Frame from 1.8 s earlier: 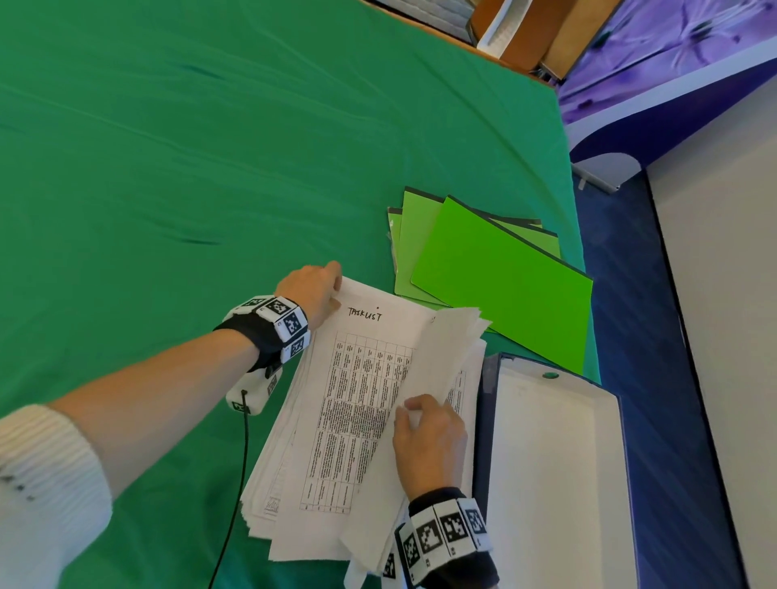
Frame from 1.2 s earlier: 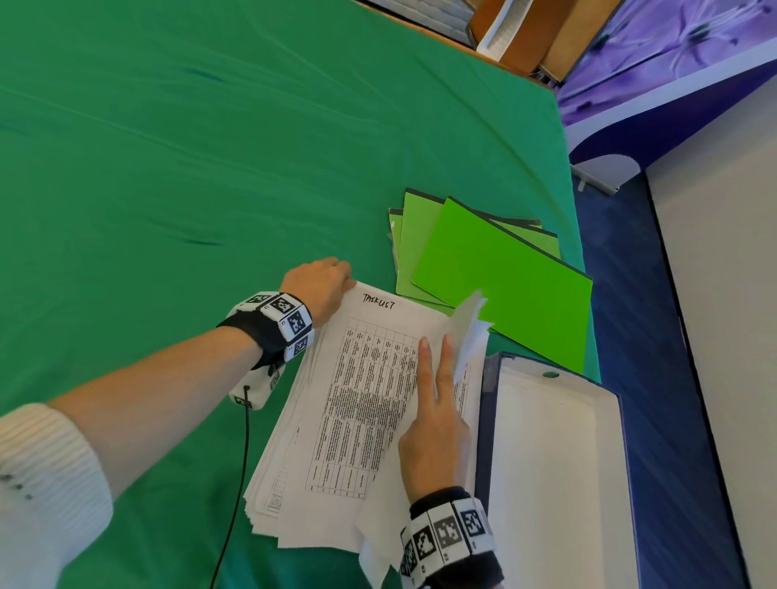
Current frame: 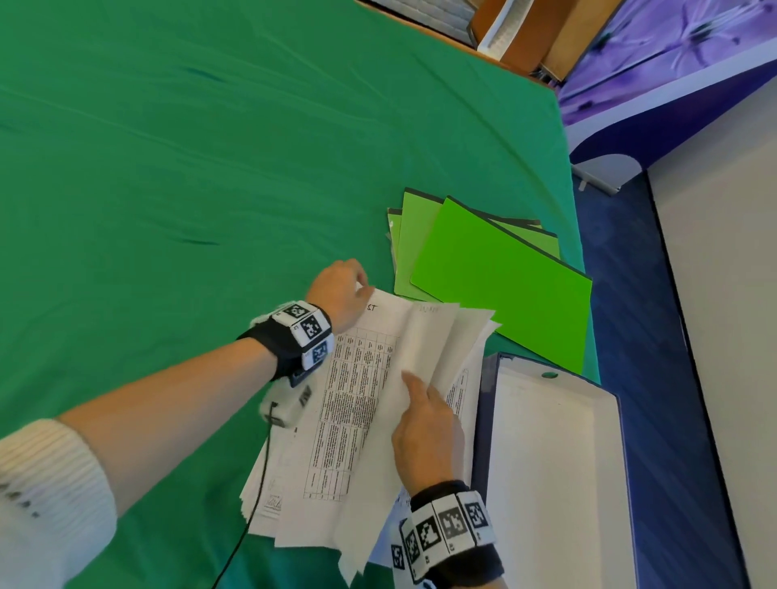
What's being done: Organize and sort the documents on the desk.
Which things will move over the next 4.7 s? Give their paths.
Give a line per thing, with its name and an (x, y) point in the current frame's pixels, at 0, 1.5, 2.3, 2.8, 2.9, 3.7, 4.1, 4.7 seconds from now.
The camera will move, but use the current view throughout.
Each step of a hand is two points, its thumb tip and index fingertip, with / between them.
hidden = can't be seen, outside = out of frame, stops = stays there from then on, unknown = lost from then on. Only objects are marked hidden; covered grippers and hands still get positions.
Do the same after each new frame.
stack of printed white papers: (367, 431) (370, 431) (368, 429) (371, 429) (371, 430) (366, 445) (358, 457) (354, 438)
HR form with black scribbles: hidden (351, 419) (383, 426) (387, 420) (388, 421) (300, 296) (328, 281) (415, 400)
left hand: (372, 284)/(364, 284) (358, 330)/(352, 302) (396, 355)/(390, 372) (349, 295)/(348, 292) (357, 296)/(352, 287) (242, 257)/(251, 267) (245, 255)/(262, 250) (313, 384)/(301, 387)
right hand: (410, 409)/(405, 364) (411, 401)/(446, 344) (410, 388)/(408, 403) (413, 393)/(413, 412) (412, 389)/(410, 413) (399, 395)/(398, 386) (430, 367)/(410, 359) (476, 436)/(485, 431)

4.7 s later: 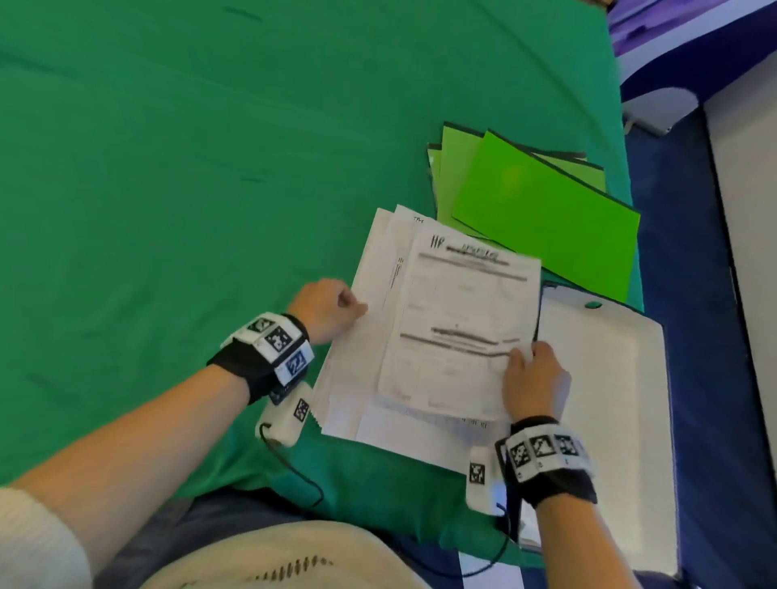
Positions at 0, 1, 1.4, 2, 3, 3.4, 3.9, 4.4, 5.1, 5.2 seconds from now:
stack of printed white papers: (407, 352) (428, 340) (424, 338) (425, 337) (423, 340) (420, 333) (421, 339) (419, 336) (422, 343) (421, 346)
bunch of table sheets marked HR: hidden hidden hidden (404, 323) (403, 329) (426, 328) (410, 334) (406, 332) (402, 329) (386, 316)
left hand: (367, 304)/(356, 308) (400, 271)/(385, 255) (431, 240)/(410, 244) (392, 236)/(389, 217) (442, 229)/(436, 229) (454, 251)/(457, 263) (408, 231)/(401, 226) (446, 278)/(458, 292) (382, 280)/(382, 292) (365, 246)/(367, 262)
right hand: (522, 350)/(530, 348) (472, 339)/(508, 281) (452, 319)/(449, 314) (464, 330)/(500, 266) (447, 303)/(454, 308) (442, 297)/(445, 326) (462, 310)/(461, 332) (449, 286)/(440, 322) (459, 324)/(453, 306) (459, 325)/(454, 307)

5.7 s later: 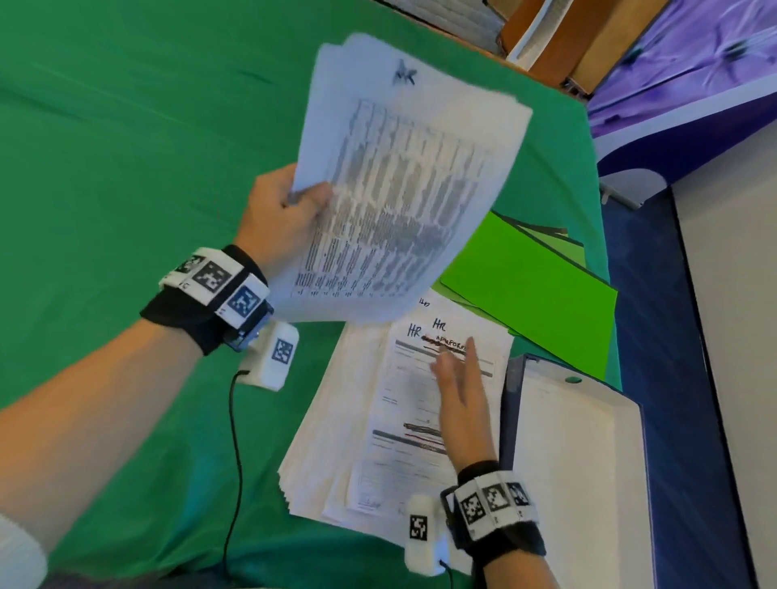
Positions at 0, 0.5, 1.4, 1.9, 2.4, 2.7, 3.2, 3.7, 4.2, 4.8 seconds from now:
HR form with black scribbles: (425, 419) (425, 419) (444, 435) (440, 427) (446, 408) (436, 386) (345, 203) (408, 366) (421, 416) (426, 412)
bunch of table sheets marked HR: (395, 194) (498, 299) (630, 332) (647, 328) (650, 326) (615, 328) (452, 404) (499, 397) hidden hidden
left hand: (330, 188)/(338, 179) (438, 251)/(432, 274) (413, 362)/(416, 328) (425, 349)/(430, 323) (432, 332)/(410, 291) (408, 346)/(409, 344) (287, 215)/(291, 205) (383, 324)/(376, 315) (379, 363)/(371, 343) (409, 367)/(372, 341)
right hand: (441, 359)/(469, 331) (523, 348)/(519, 364) (642, 371)/(633, 372) (661, 366)/(646, 387) (659, 372)/(644, 380) (630, 360)/(619, 376) (492, 419)/(510, 414) (480, 434)/(513, 425) (493, 435)/(497, 431) (432, 423)/(448, 405)

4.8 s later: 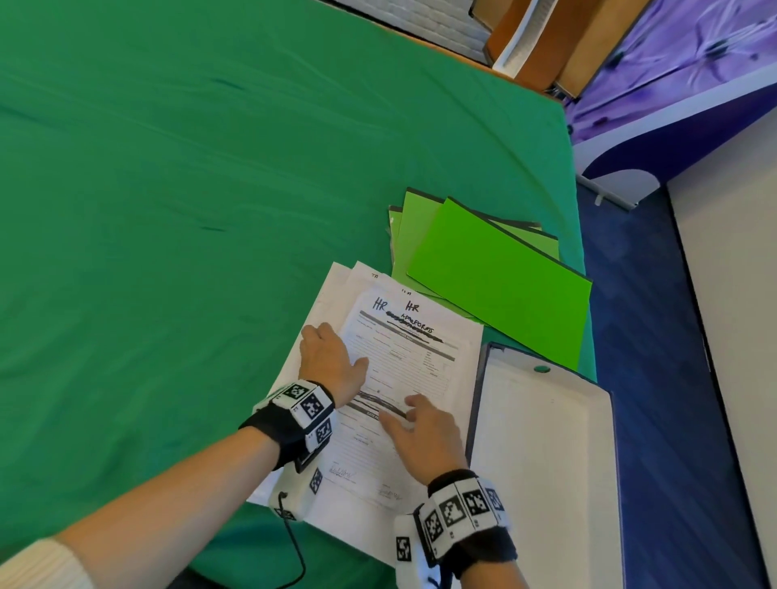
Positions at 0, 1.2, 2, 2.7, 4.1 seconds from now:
stack of printed white papers: (368, 419) (361, 400) (359, 396) (352, 401) (358, 389)
left hand: (366, 355)/(330, 331) (413, 353)/(396, 373) (364, 350)/(331, 362) (378, 341)/(359, 358) (381, 341)/(396, 358)
right hand: (383, 408)/(405, 393) (422, 351)/(397, 366) (426, 387)/(449, 363) (350, 386)/(381, 361) (400, 338)/(388, 365)

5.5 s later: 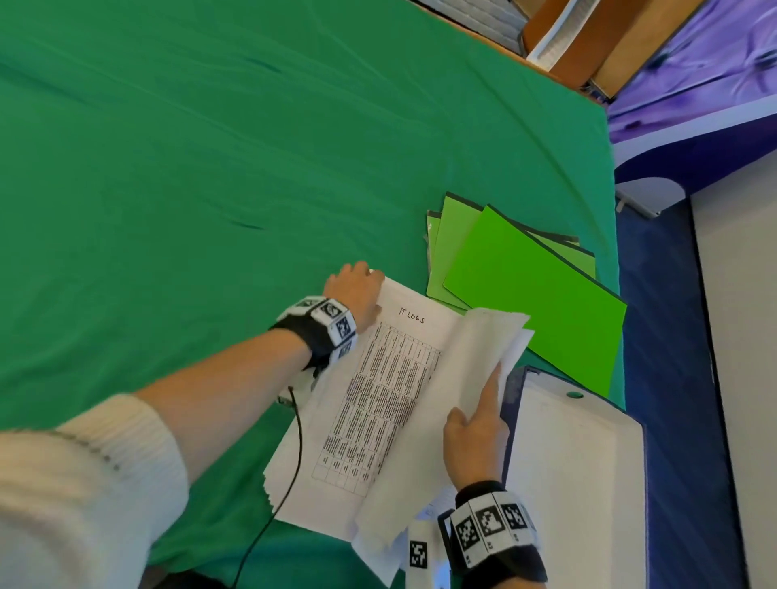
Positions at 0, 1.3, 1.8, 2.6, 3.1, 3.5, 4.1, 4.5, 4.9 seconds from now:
left hand: (384, 306)/(381, 278) (409, 368)/(403, 365) (373, 318)/(375, 294) (390, 308)/(389, 293) (357, 354)/(357, 366) (357, 372)/(335, 380) (389, 366)/(377, 380) (411, 381)/(413, 362) (397, 348)/(407, 367)
right hand: (461, 411)/(501, 362) (441, 392)/(444, 401) (451, 398)/(454, 419) (456, 397)/(457, 417) (456, 399)/(458, 422) (445, 396)/(446, 408) (439, 397)/(447, 391) (431, 390)/(438, 387) (456, 402)/(452, 397)

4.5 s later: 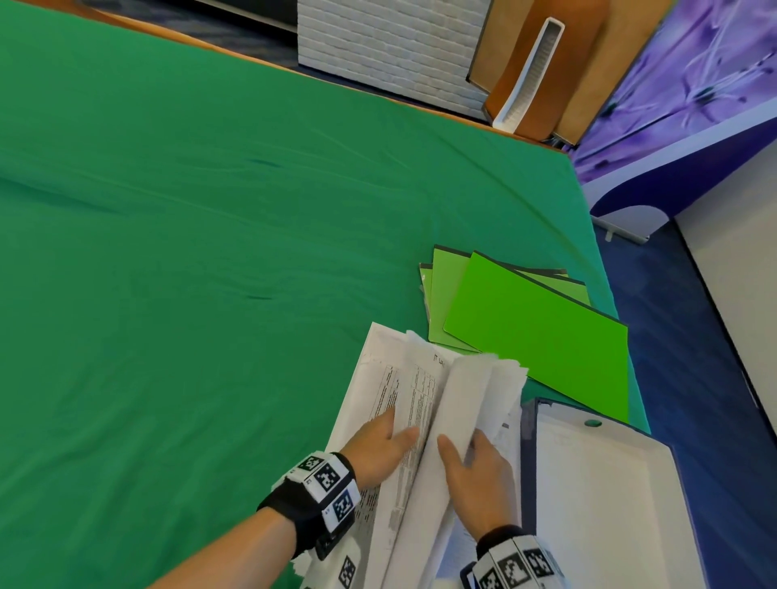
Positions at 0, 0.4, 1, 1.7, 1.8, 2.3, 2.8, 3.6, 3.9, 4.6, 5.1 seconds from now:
stack of printed white papers: (413, 471) (416, 467) (414, 456) (413, 456) (413, 457) (412, 460) (418, 460) (414, 458) (412, 459) (406, 462) (406, 463)
left hand: (422, 424)/(423, 407) (402, 391)/(416, 411) (389, 356)/(383, 337) (411, 326)/(401, 329) (415, 328)/(400, 336) (405, 408)/(383, 377) (443, 432)/(436, 418) (380, 389)/(360, 376) (375, 394)/(362, 394) (374, 385)/(361, 370) (389, 445)/(377, 445)
right hand: (442, 431)/(449, 428) (469, 441)/(466, 437) (474, 444)/(487, 434) (473, 443)/(480, 442) (474, 444)/(480, 445) (457, 448)/(467, 437) (457, 448)/(492, 404) (457, 432)/(458, 439) (450, 425)/(452, 430) (460, 428)/(460, 451) (464, 434)/(463, 454)

